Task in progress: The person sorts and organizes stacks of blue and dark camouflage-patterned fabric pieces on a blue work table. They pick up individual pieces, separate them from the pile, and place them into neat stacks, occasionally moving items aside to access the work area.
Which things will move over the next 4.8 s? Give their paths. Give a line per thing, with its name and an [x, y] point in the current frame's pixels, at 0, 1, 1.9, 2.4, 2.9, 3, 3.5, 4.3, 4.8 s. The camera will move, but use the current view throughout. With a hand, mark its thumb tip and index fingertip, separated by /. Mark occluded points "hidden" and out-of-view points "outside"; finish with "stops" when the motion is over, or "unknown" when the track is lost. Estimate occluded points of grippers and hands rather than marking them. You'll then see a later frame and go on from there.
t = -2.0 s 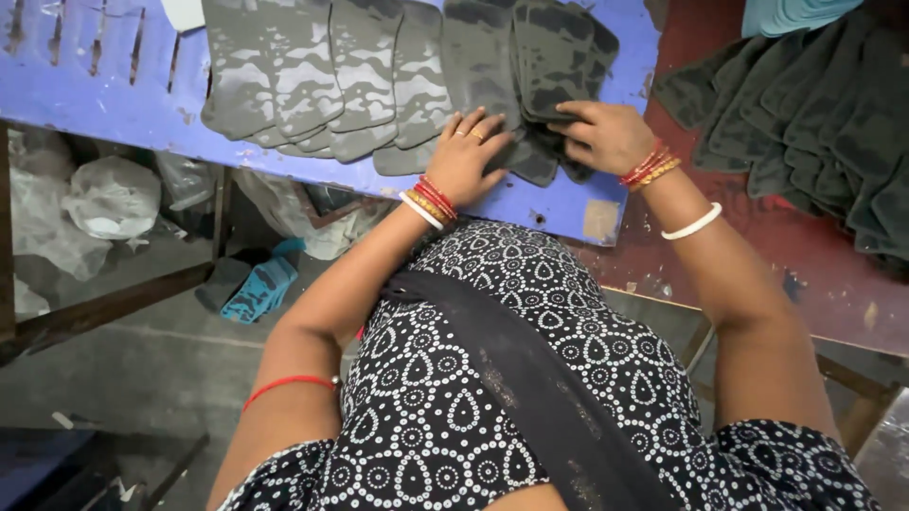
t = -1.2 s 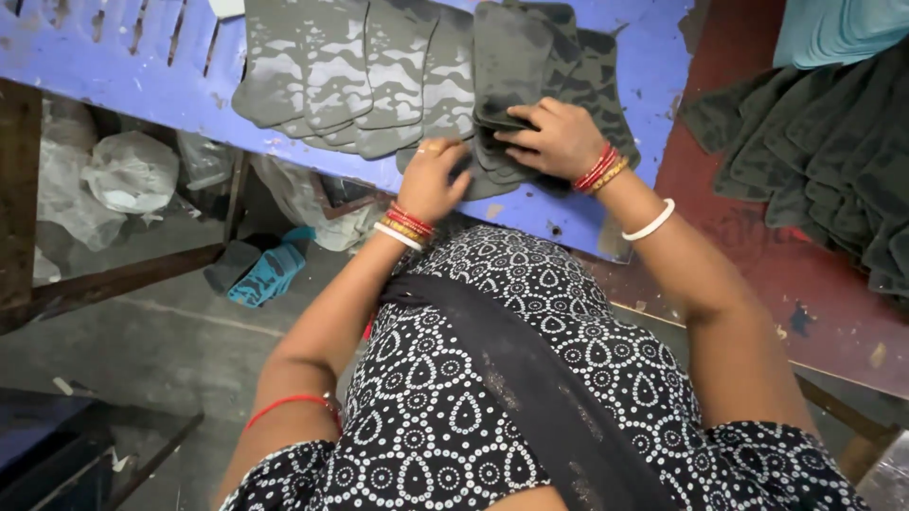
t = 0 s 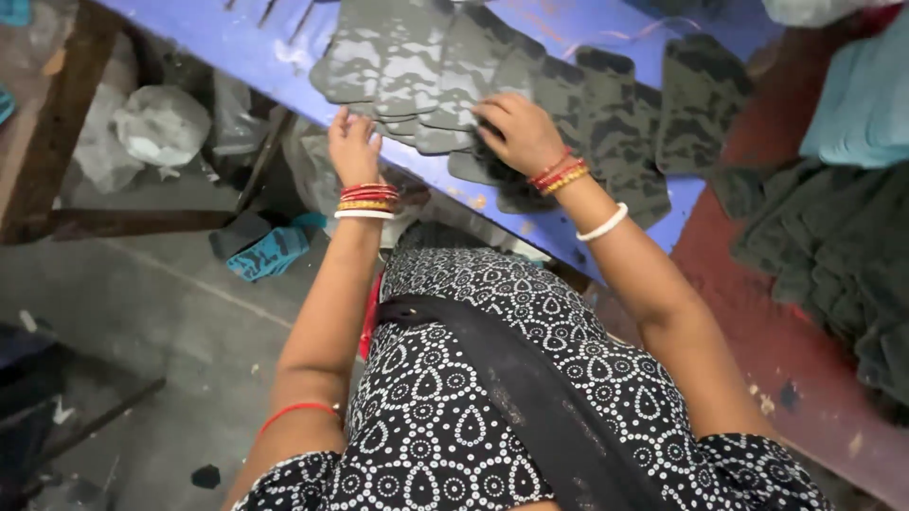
camouflage fabric bunch: [412, 54] [447, 95] [438, 93] [439, 89] [515, 28] [565, 3] hidden hidden hidden
left hand: [371, 123]/[347, 106] [397, 155]/[395, 169] [411, 161]/[414, 158] [425, 162]/[429, 176] [437, 171]/[438, 164] [435, 168]/[438, 164] [437, 172]/[441, 167] [430, 169]/[435, 167] [422, 167]/[427, 165]
right hand: [481, 131]/[476, 110] [484, 133]/[471, 116] [425, 173]/[416, 124] [443, 162]/[428, 125] [559, 33]/[558, 26] [586, 34]/[585, 9] [480, 102]/[466, 60] [616, 63]/[632, 27] [539, 196]/[537, 185]

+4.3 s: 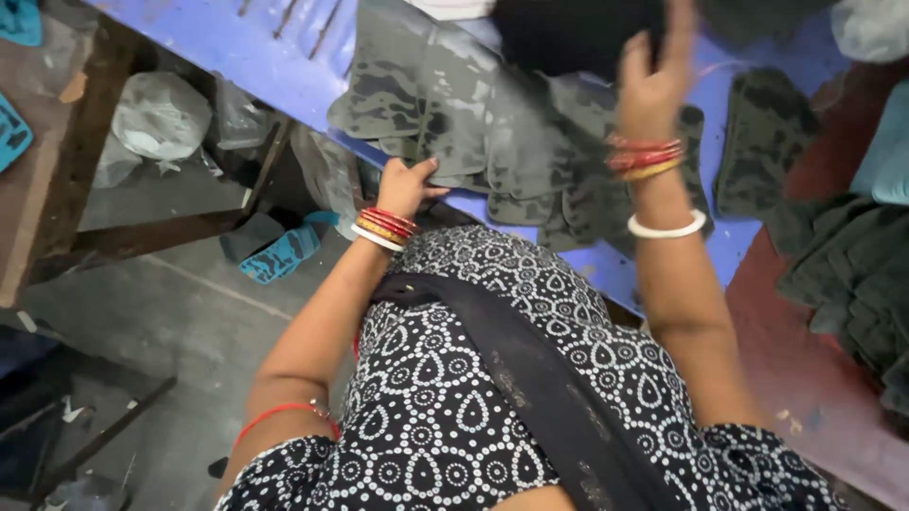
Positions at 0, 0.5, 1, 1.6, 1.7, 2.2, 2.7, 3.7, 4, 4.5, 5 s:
dark camouflage fabric bunch: hidden hidden hidden [590, 82] [579, 81] [541, 71] hidden hidden hidden hidden hidden
dark camouflage fabric bunch: hidden hidden hidden hidden hidden hidden [599, 108] [597, 93] [601, 89] [734, 92] [734, 92]
left hand: [436, 162]/[440, 159] [428, 160]/[433, 158] [376, 151]/[370, 152] [369, 134]/[330, 114] [446, 159]/[433, 130] [499, 185]/[492, 156] [508, 174]/[490, 152] [501, 177]/[494, 146] stops
right hand: [626, 46]/[643, 8] [549, 185]/[546, 174] unknown

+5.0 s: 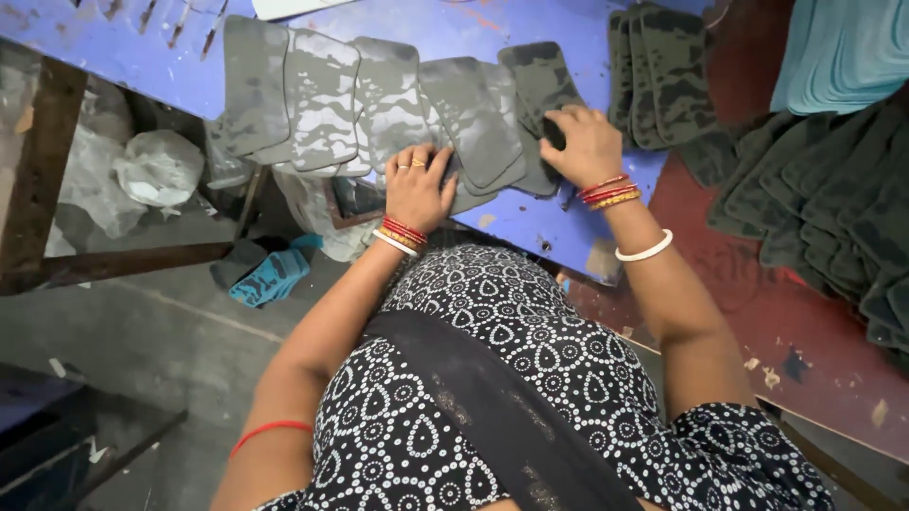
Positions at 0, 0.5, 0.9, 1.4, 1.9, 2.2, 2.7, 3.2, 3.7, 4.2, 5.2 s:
camouflage fabric piece with orange tag: hidden hidden hidden hidden [538, 138] [544, 135] [602, 75] [546, 77] [551, 86] [531, 80] [493, 124]
dark camouflage fabric bunch: [547, 97] [507, 97] [518, 92] [511, 108] [666, 71] [651, 103] stops
left hand: [455, 177]/[449, 146] [496, 163]/[499, 158] [510, 144]/[521, 158] [489, 137]/[501, 140] [475, 149]/[483, 136] [471, 181]/[475, 168] [474, 197]/[481, 177] [473, 199]/[480, 179] [473, 200]/[481, 176] [483, 122]/[472, 70] [453, 134]/[447, 113]
right hand: [545, 143]/[553, 119] [517, 171]/[515, 153] [522, 160]/[546, 128] [533, 168]/[546, 148] [666, 94]/[700, 58] [548, 141]/[577, 148] [620, 77]/[630, 63] [536, 112]/[541, 101] [578, 98]/[591, 73] [579, 116]/[575, 87] [561, 172]/[557, 108]

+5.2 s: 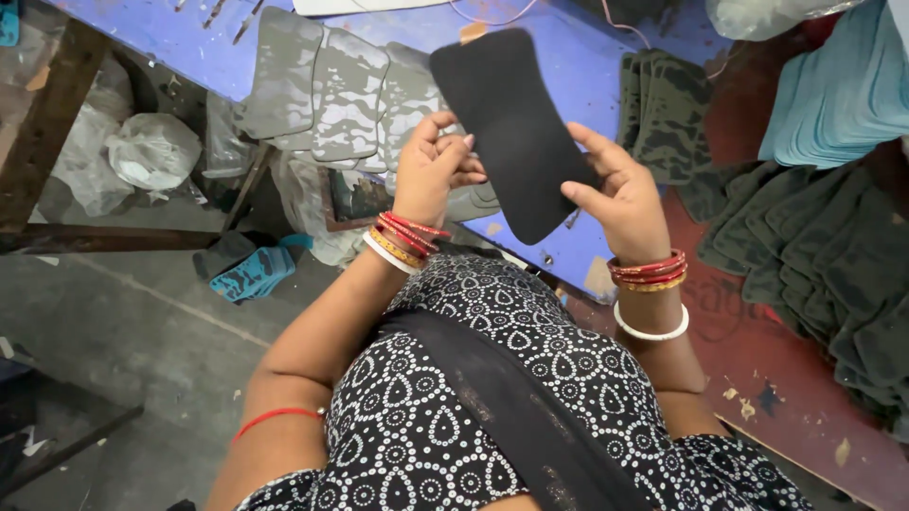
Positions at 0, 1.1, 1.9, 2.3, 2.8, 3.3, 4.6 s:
camouflage fabric piece with orange tag: [511, 132] [476, 151] [484, 159] [519, 147] [615, 92] [612, 69] [605, 95]
left hand: [467, 139]/[464, 119] [450, 149]/[448, 132] [453, 163]/[448, 141] [449, 164]/[451, 141] [377, 177]/[381, 167] [414, 179]/[418, 169] [484, 205]/[489, 185]
right hand: [568, 186]/[571, 126] [508, 188]/[503, 160] [518, 188]/[508, 165] [557, 173]/[545, 149] [646, 113]/[640, 87] [594, 129]/[605, 111] [567, 131]/[562, 125]

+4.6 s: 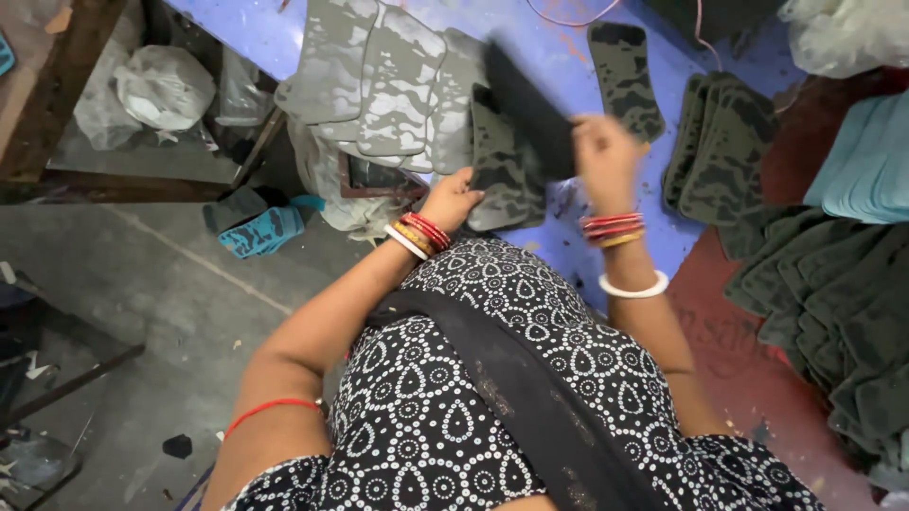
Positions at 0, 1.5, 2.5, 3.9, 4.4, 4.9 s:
small white card: hidden [558, 158] [558, 158] [558, 158] [558, 158] [577, 157]
camouflage fabric bunch: [533, 111] [708, 163] [708, 163] hidden hidden hidden
camouflage fabric bunch: [457, 97] [473, 111] [559, 21] [715, 149] [715, 149] hidden
single camouflage fabric piece: hidden hidden [521, 169] [521, 169] [561, 159] [712, 157]
camouflage fabric bunch: [331, 60] [331, 60] [331, 60] [331, 60] [331, 60] [352, 84]
left hand: [487, 196]/[494, 176] [399, 161]/[393, 140] [410, 172]/[397, 149] [458, 177]/[462, 166] [460, 185]/[460, 169] [339, 109]/[286, 77]
right hand: [581, 129]/[576, 122] [466, 182]/[458, 153] [580, 4]/[584, 7] [631, 205]/[643, 184] [592, 172]/[604, 161] [551, 141]/[563, 119]

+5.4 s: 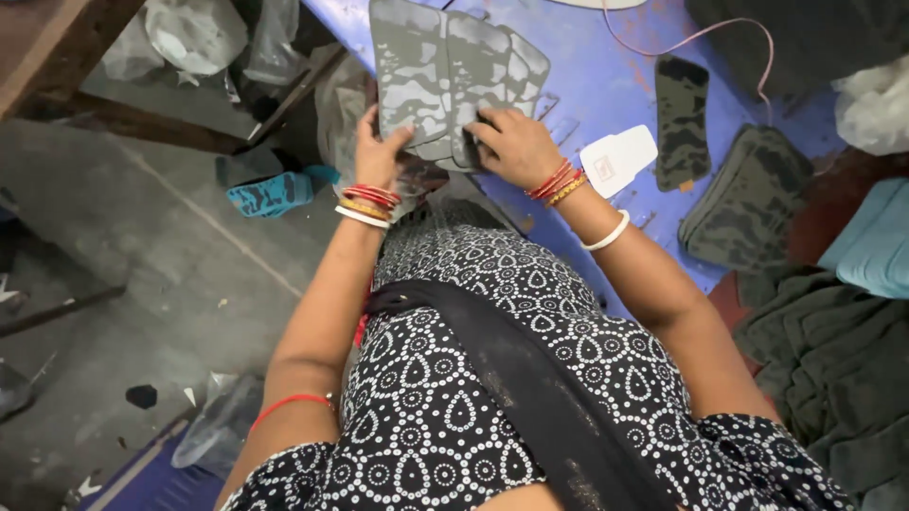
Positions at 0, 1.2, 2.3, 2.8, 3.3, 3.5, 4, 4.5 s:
camouflage fabric bunch: [479, 85] [742, 212] [742, 212] hidden hidden hidden hidden hidden
camouflage fabric bunch: [411, 74] [433, 120] outside [731, 203] [731, 203] hidden hidden hidden
camouflage fabric bunch: hidden hidden [482, 109] [512, 89] [467, 102] [613, 25] [764, 195] hidden
camouflage fabric bunch: hidden hidden [422, 91] [426, 96] [451, 115] [477, 113] [572, 104] [760, 191]
left hand: [411, 132]/[383, 105] [440, 168]/[430, 160] [440, 157]/[430, 137] [430, 144]/[436, 158] [454, 154]/[455, 143] [448, 162]/[456, 145] [515, 180]/[523, 150] [572, 207]/[579, 199]
right hand: [483, 155]/[470, 128] [459, 99]/[454, 76] [541, 81]/[532, 54] [516, 93]/[511, 86] [495, 102]/[487, 97] [619, 50]/[616, 43] [610, 134]/[617, 110] [735, 255]/[749, 231]

